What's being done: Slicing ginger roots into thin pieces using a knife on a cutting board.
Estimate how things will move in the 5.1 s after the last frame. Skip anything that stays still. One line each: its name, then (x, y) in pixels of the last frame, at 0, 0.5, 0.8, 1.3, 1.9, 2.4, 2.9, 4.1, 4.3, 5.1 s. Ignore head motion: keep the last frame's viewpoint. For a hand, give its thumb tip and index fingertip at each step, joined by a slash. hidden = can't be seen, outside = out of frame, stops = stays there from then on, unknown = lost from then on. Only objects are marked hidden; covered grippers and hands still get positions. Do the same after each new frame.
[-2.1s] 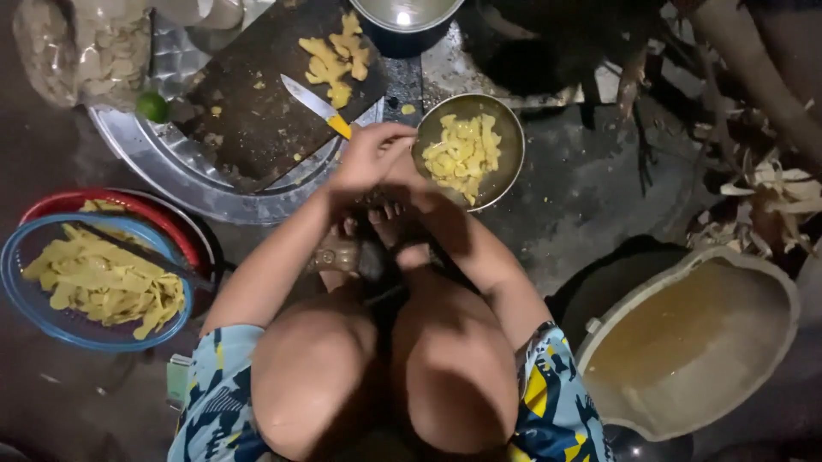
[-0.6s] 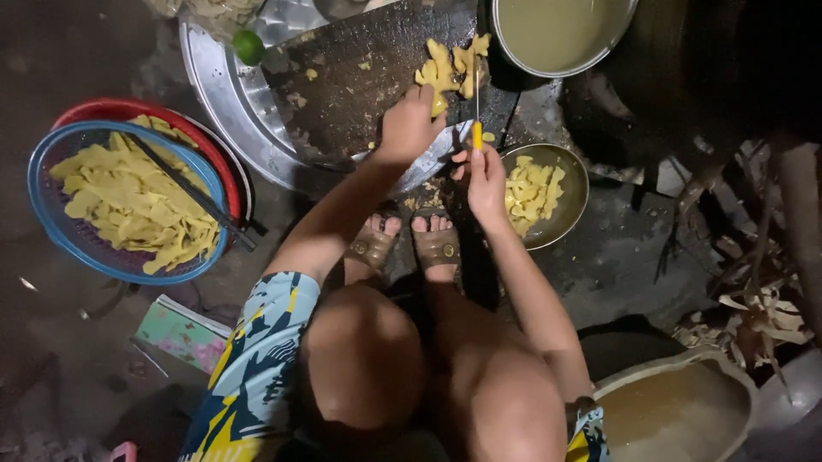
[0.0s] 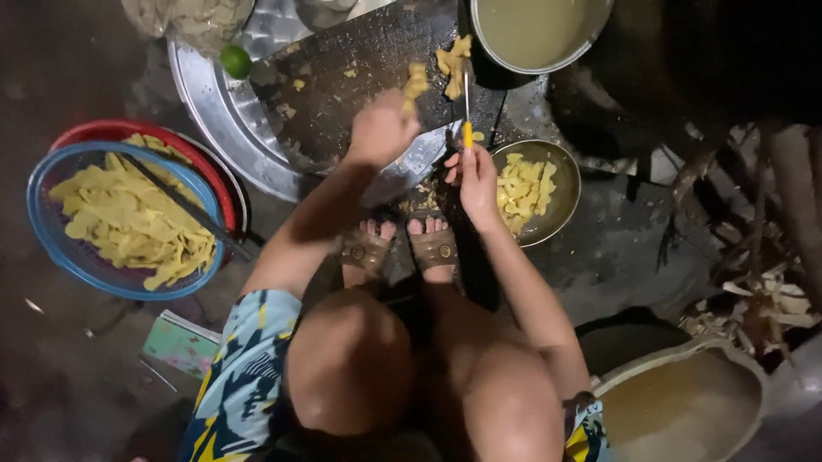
yellow-handled knife: (466, 113) (451, 115) (447, 115) (439, 121) (437, 128) (472, 128) (490, 133) (375, 127) (365, 121) (391, 117)
large peeled ginger root: (415, 86) (381, 82) (368, 80) (361, 85) (363, 84) (407, 60) (452, 68) (403, 67) stops
small peeled ginger root: (452, 64) (452, 64) (452, 64) (452, 64) (452, 64) (452, 64) (399, 43) (349, 101) (351, 102) (352, 109)
left hand: (410, 119)/(401, 112) (362, 97)/(380, 102) (362, 103)/(370, 96) (363, 106)/(360, 105) (387, 121)/(360, 109) (430, 83)/(402, 76) (430, 75)/(431, 66) (347, 99)/(347, 94) (347, 100)/(346, 95) (344, 114)/(338, 116)
right hand: (471, 148)/(458, 145) (462, 149)/(447, 148) (458, 151)/(444, 149) (451, 154)/(439, 152) (449, 159)/(437, 160) (471, 168)/(460, 171) (489, 174)/(474, 185) (388, 159)/(386, 133) (381, 156)/(379, 131) (401, 151)/(402, 128)

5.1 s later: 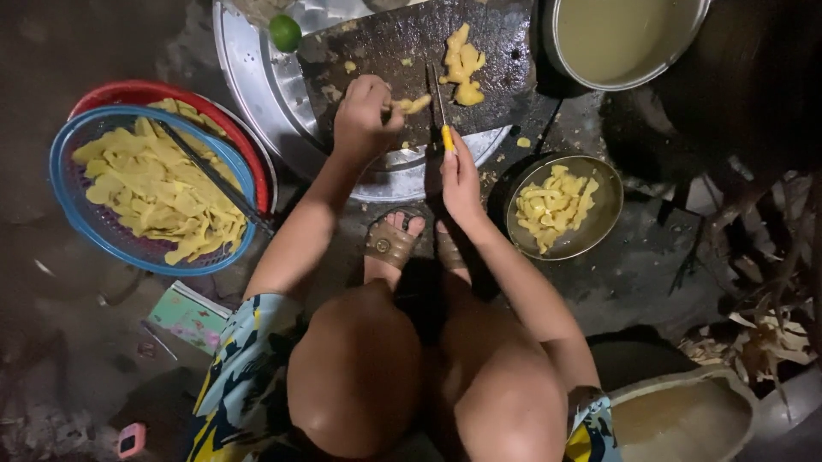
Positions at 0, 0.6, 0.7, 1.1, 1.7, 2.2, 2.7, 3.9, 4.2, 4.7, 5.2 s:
yellow-handled knife: (442, 115) (436, 124) (435, 126) (428, 131) (426, 131) (429, 131) (429, 132) (423, 113) (425, 117) (430, 135) (427, 127)
left hand: (394, 107)/(388, 108) (411, 131)/(408, 134) (412, 135)/(408, 139) (425, 141)/(413, 125) (416, 136)/(410, 107) (419, 137)/(416, 112) (415, 143)/(411, 109) (419, 136)/(413, 110) (428, 140)/(417, 112) (415, 135)/(412, 116) (417, 135)/(411, 113)
right hand: (448, 153)/(450, 128) (445, 163)/(450, 134) (441, 165)/(447, 134) (437, 173)/(438, 146) (437, 173)/(437, 145) (438, 165)/(437, 135) (436, 172)/(436, 145) (423, 168)/(426, 128) (428, 171)/(433, 130) (433, 173)/(436, 147) (427, 158)/(431, 168)

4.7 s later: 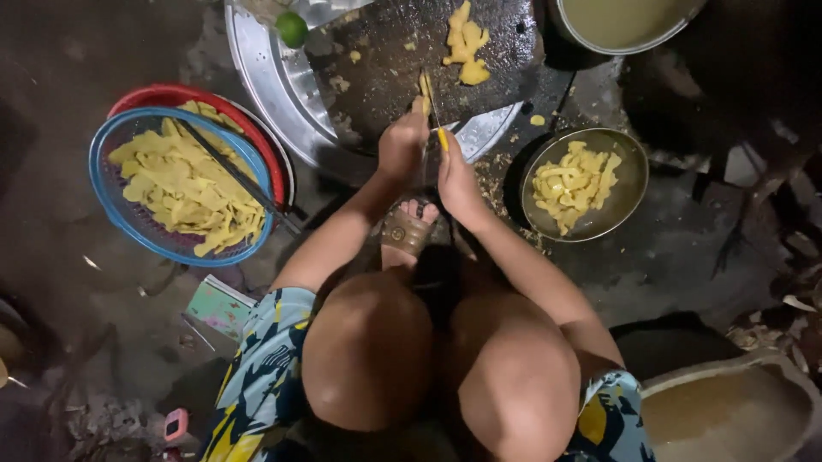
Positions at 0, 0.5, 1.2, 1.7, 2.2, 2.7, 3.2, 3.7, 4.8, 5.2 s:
yellow-handled knife: (435, 115) (435, 109) (440, 116) (429, 96) (446, 127) (461, 108) (434, 83) (427, 90) (427, 92) (429, 100)
small peeled ginger root: (425, 95) (423, 93) (425, 86) (421, 95) (422, 89) (415, 77) stops
left hand: (423, 119)/(418, 100) (425, 119)/(417, 97) (422, 109)/(419, 95) (426, 119)/(419, 114) (424, 112)/(415, 91) (417, 102)/(409, 79) (421, 104)/(411, 82) stops
right hand: (441, 154)/(442, 128) (435, 141)/(441, 151) (443, 148)/(442, 163) (437, 129)/(441, 143) (456, 160)/(455, 171) (471, 141)/(469, 146) (442, 114)/(447, 128) (434, 123)/(443, 130) (432, 129)/(440, 133) (433, 137)/(442, 141)

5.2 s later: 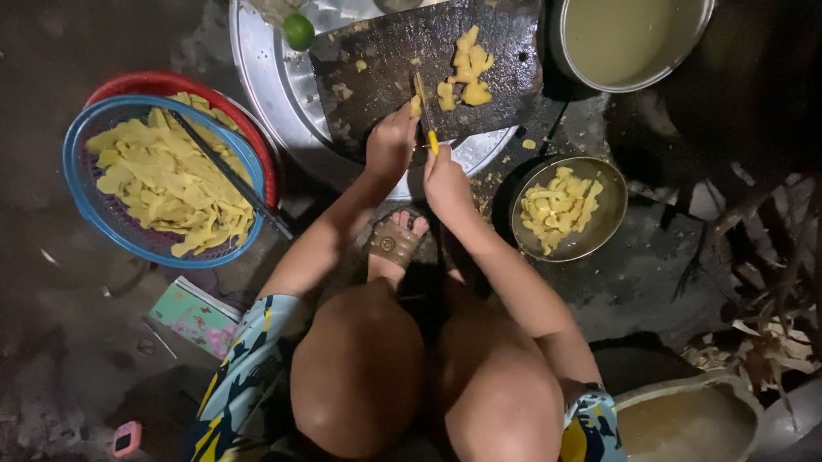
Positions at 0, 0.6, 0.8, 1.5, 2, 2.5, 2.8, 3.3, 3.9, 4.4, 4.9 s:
yellow-handled knife: (426, 118) (425, 111) (423, 107) (425, 110) (421, 108) (422, 110) (423, 108) (442, 137) (433, 116) stops
right hand: (428, 155)/(435, 159) (427, 147)/(433, 155) (423, 140)/(431, 150) (430, 144)/(439, 151) (426, 141)/(433, 152) (426, 145)/(432, 155) (426, 141)/(433, 151) (449, 166)/(451, 176) (434, 146)/(440, 158) stops

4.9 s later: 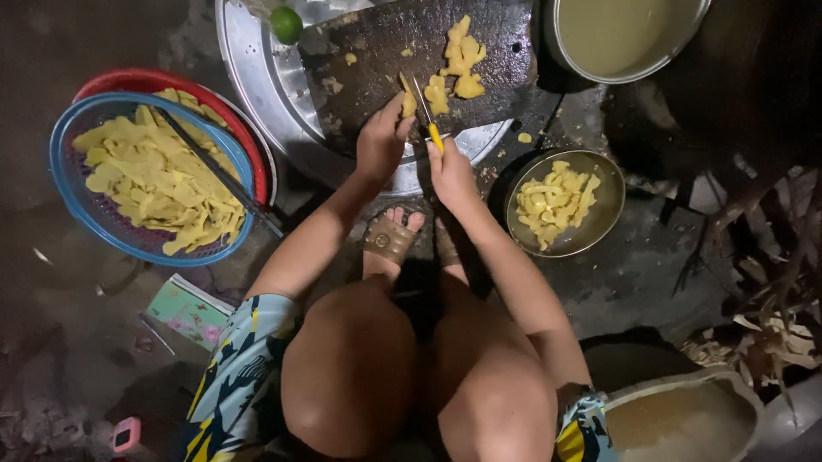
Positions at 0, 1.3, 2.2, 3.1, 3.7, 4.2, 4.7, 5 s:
yellow-handled knife: (428, 115) (422, 111) (419, 105) (423, 114) (417, 103) (422, 122) (422, 112) (434, 119)
left hand: (415, 118)/(403, 94) (410, 116)/(401, 100) (406, 116)/(399, 95) (406, 114)/(399, 99) (407, 113)/(401, 97) (403, 110)/(398, 93) (397, 114)/(399, 116) (388, 110)/(393, 101)
right hand: (430, 145)/(437, 156) (428, 139)/(435, 155) (423, 133)/(429, 148) (428, 142)/(434, 154) (421, 130)/(432, 142) (431, 153)/(438, 160) (432, 141)/(438, 150) (444, 149)/(447, 161)

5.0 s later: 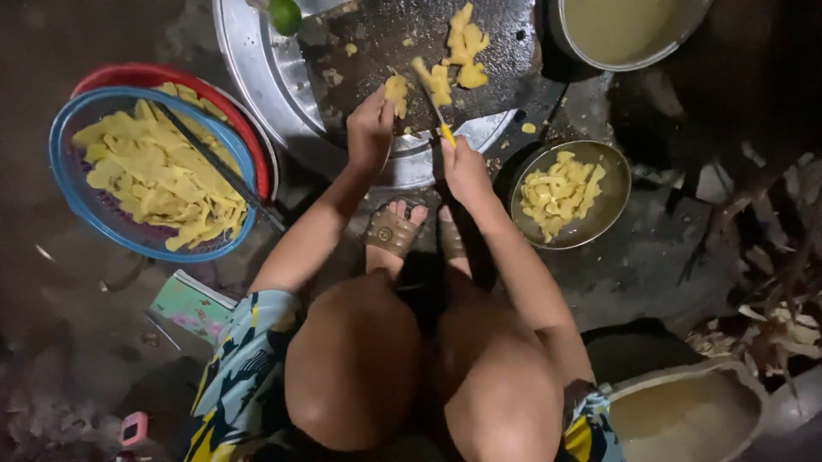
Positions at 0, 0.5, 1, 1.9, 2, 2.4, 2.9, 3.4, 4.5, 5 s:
yellow-handled knife: (435, 110) (440, 114) (427, 114) (451, 103) (460, 98) (467, 102) (461, 108) (444, 116) (444, 121) (435, 128)
small peeled ginger root: (396, 94) (407, 94) (409, 95) (420, 92) (421, 90) (418, 96) (380, 95) (381, 98) (394, 96) (401, 96)
left hand: (388, 101)/(394, 92) (402, 106)/(396, 79) (408, 106)/(404, 83) (400, 90)/(398, 66) (407, 95)/(401, 70) (409, 87)/(409, 91) (377, 81)/(373, 91) (385, 91)/(380, 83) (381, 92)/(388, 86) (402, 106)/(392, 84)
right hand: (446, 140)/(449, 153) (446, 144)/(450, 153) (433, 143)/(438, 149) (455, 133)/(449, 147) (463, 131)/(456, 144) (470, 136)/(467, 149) (465, 140)/(463, 153) (449, 148)/(453, 161) (448, 152)/(453, 165) (442, 157)/(447, 168)

